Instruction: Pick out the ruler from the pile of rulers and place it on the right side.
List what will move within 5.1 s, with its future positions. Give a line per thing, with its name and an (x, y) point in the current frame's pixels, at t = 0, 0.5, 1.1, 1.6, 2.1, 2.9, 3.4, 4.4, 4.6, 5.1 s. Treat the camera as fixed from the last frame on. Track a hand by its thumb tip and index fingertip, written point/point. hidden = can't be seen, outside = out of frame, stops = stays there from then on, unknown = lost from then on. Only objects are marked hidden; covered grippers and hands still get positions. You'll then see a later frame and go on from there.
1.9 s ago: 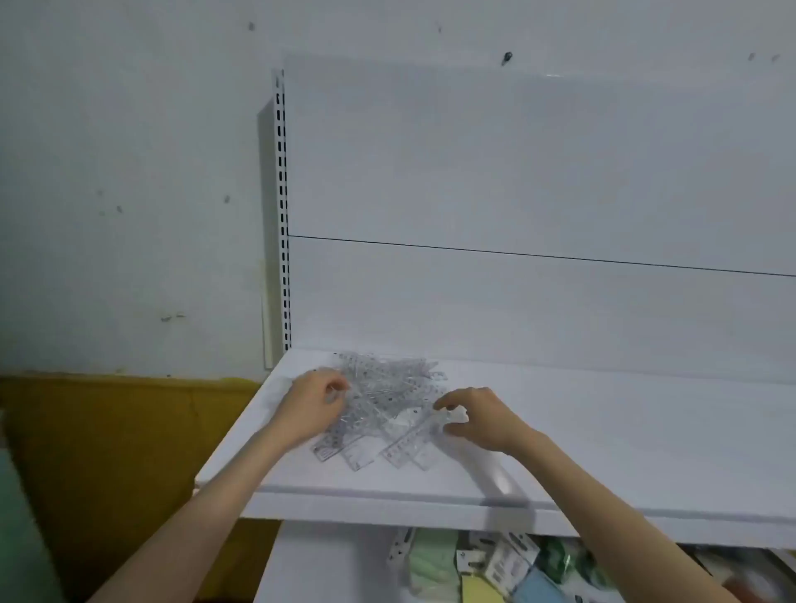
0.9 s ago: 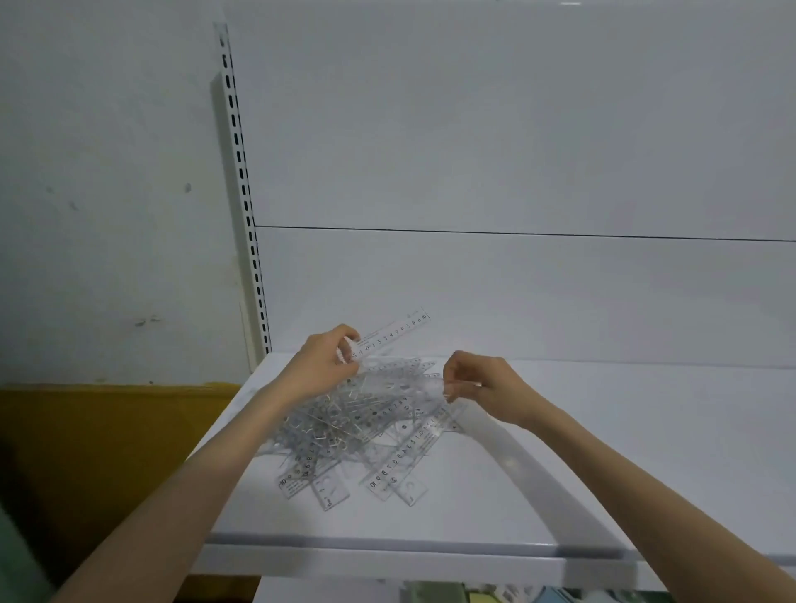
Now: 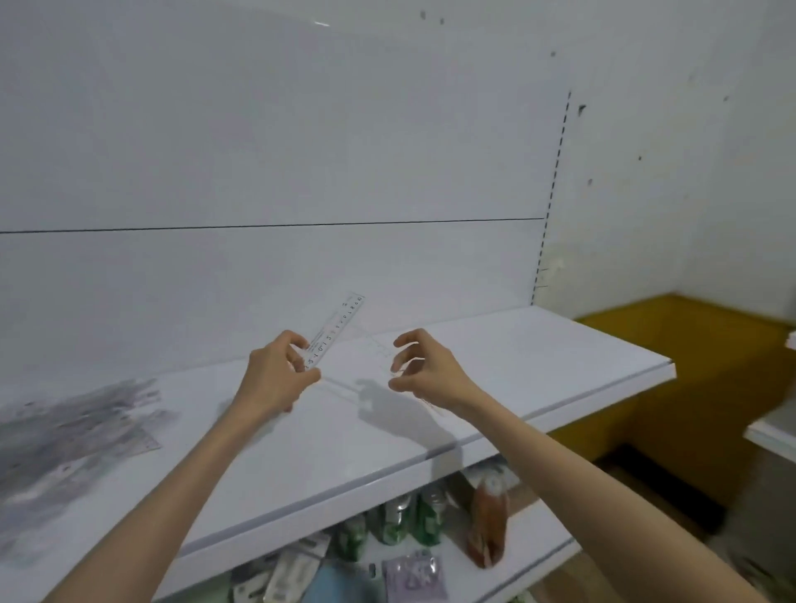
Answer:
clear plastic ruler: (313, 354) (528, 329) (510, 337) (547, 340) (589, 338) (579, 339) stops
clear plastic ruler: (391, 357) (587, 334) (568, 338) (574, 339) stops
left hand: (315, 372)/(310, 350) (538, 333)/(526, 332) (516, 333)/(519, 339) (551, 331)/(554, 339) (499, 342)/(488, 334) (335, 390)/(321, 385) outside outside outside outside
right hand: (392, 385)/(395, 351) (617, 354)/(609, 335) (591, 344)/(584, 353) (569, 335)/(552, 325) (595, 334)/(589, 340) (452, 348)/(436, 339) (169, 435)/(147, 432) outside outside (1, 419)/(26, 423)

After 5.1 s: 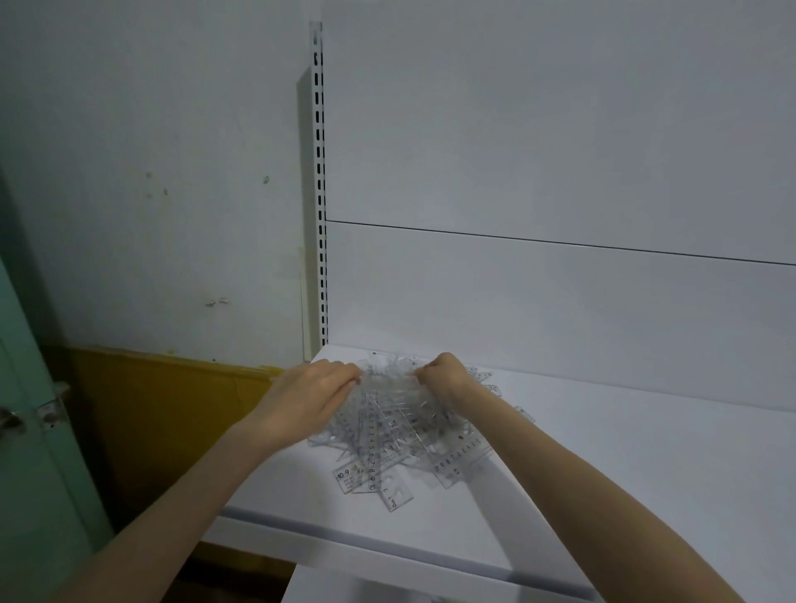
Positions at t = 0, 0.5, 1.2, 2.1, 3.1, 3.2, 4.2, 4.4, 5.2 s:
clear plastic ruler: (363, 383) (363, 361) (677, 414) outside outside outside hidden hidden hidden
clear plastic ruler: (423, 388) (443, 348) outside outside hidden hidden hidden hidden hidden
left hand: (357, 380)/(360, 379) (351, 362)/(352, 358) (673, 424)/(671, 392) outside outside outside outside outside outside/(233, 602)
right hand: (416, 376)/(423, 382) (445, 321)/(445, 332) outside outside outside outside outside outside (495, 532)/(468, 496)

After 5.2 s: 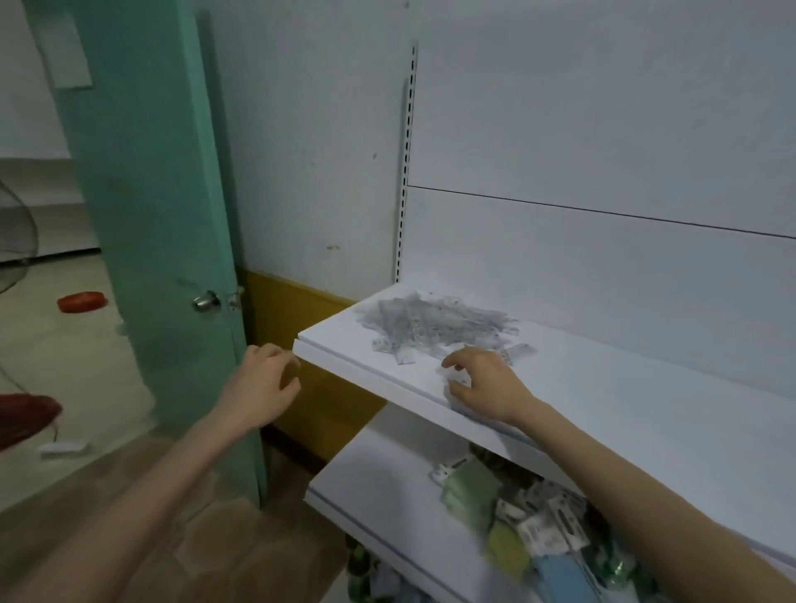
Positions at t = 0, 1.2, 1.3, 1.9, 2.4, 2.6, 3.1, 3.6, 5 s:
clear plastic ruler: hidden hidden hidden (410, 289) (571, 366) (703, 429) outside outside outside
clear plastic ruler: hidden hidden hidden (463, 296) (649, 410) outside outside outside hidden
left hand: (299, 375)/(300, 361) (415, 324)/(411, 301) (417, 322)/(411, 299) (411, 296)/(411, 279) (570, 378)/(581, 353) (695, 443)/(709, 416) outside outside outside
right hand: (452, 379)/(444, 361) (416, 324)/(430, 306) (425, 326)/(436, 317) (458, 321)/(473, 305) (624, 447)/(666, 418) outside outside outside outside

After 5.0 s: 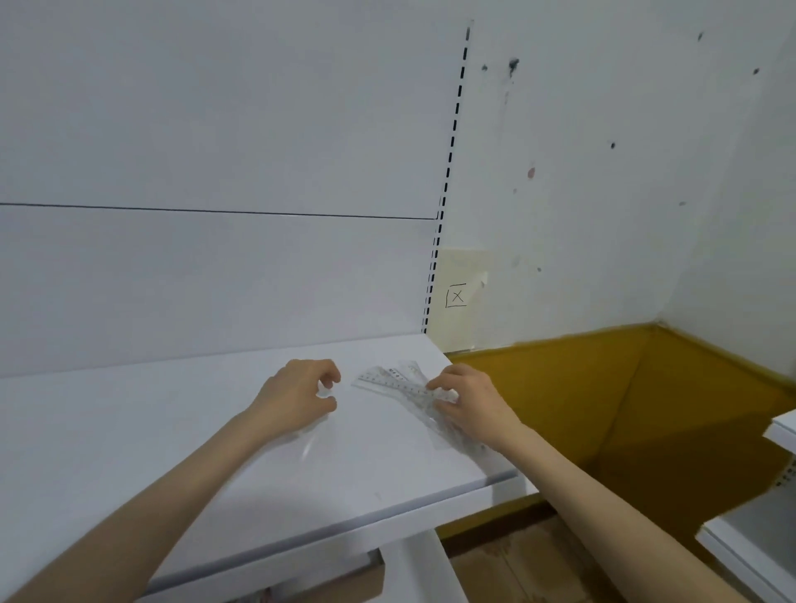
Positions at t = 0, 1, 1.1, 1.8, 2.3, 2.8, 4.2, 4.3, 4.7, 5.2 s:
left hand: (330, 397)/(339, 381) outside outside unknown
right hand: (436, 399)/(427, 385) (4, 512)/outside outside outside outside outside outside outside outside outside

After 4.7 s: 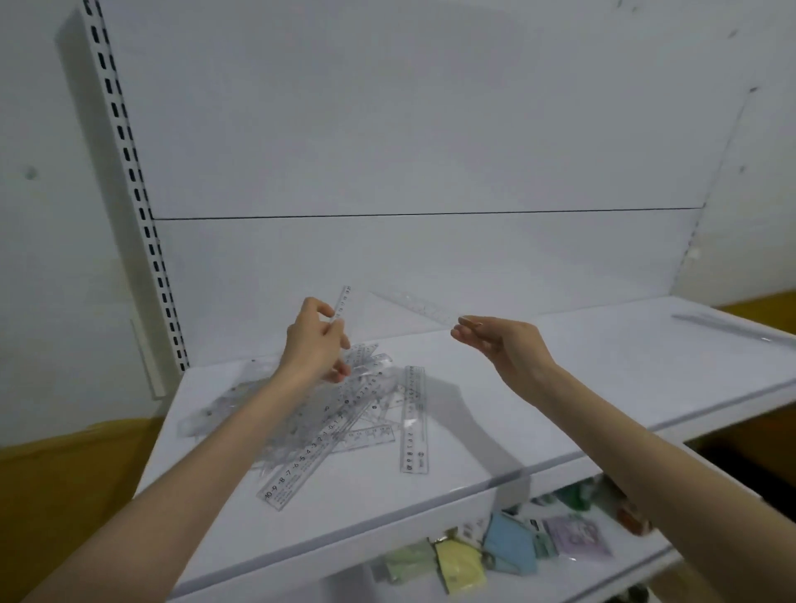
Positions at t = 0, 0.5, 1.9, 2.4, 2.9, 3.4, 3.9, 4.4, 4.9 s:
clear plastic ruler: (333, 326) (588, 380) (686, 317) (754, 326) hidden hidden hidden hidden hidden
clear plastic ruler: (433, 312) (697, 352) (768, 330) hidden hidden hidden hidden hidden hidden
left hand: (337, 319)/(333, 316) (618, 372)/(603, 344) (695, 327)/(681, 316) (751, 336)/(753, 323) (688, 337)/(675, 325) (671, 376)/(657, 369) outside outside (210, 487)/(211, 478)
right hand: (477, 334)/(462, 324) (741, 368)/(726, 368) (776, 334)/(783, 347) (773, 331)/(754, 322) (753, 321)/(740, 330) (708, 339)/(688, 332) (587, 447)/(556, 439) (430, 456)/(406, 447) (317, 386)/(301, 362)

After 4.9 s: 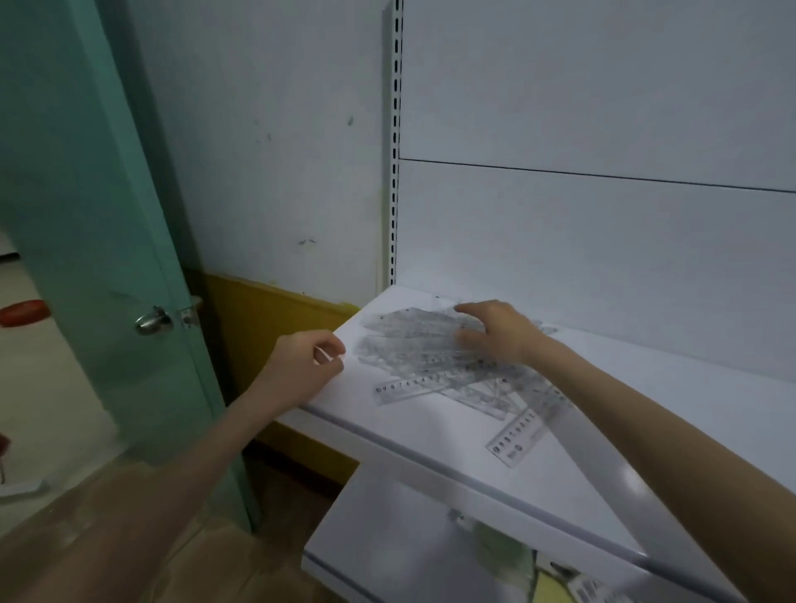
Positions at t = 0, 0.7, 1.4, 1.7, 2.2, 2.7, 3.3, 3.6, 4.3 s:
clear plastic ruler: hidden (435, 335) (497, 310) (701, 387) outside outside outside outside hidden
clear plastic ruler: hidden (489, 292) (583, 310) outside hidden hidden outside hidden hidden
left hand: (341, 356)/(345, 351) (429, 345)/(429, 327) (477, 328)/(487, 306) (684, 407)/(689, 376) outside outside outside outside outside
right hand: (456, 331)/(457, 307) (523, 305)/(511, 305) (578, 336)/(599, 308) outside unknown

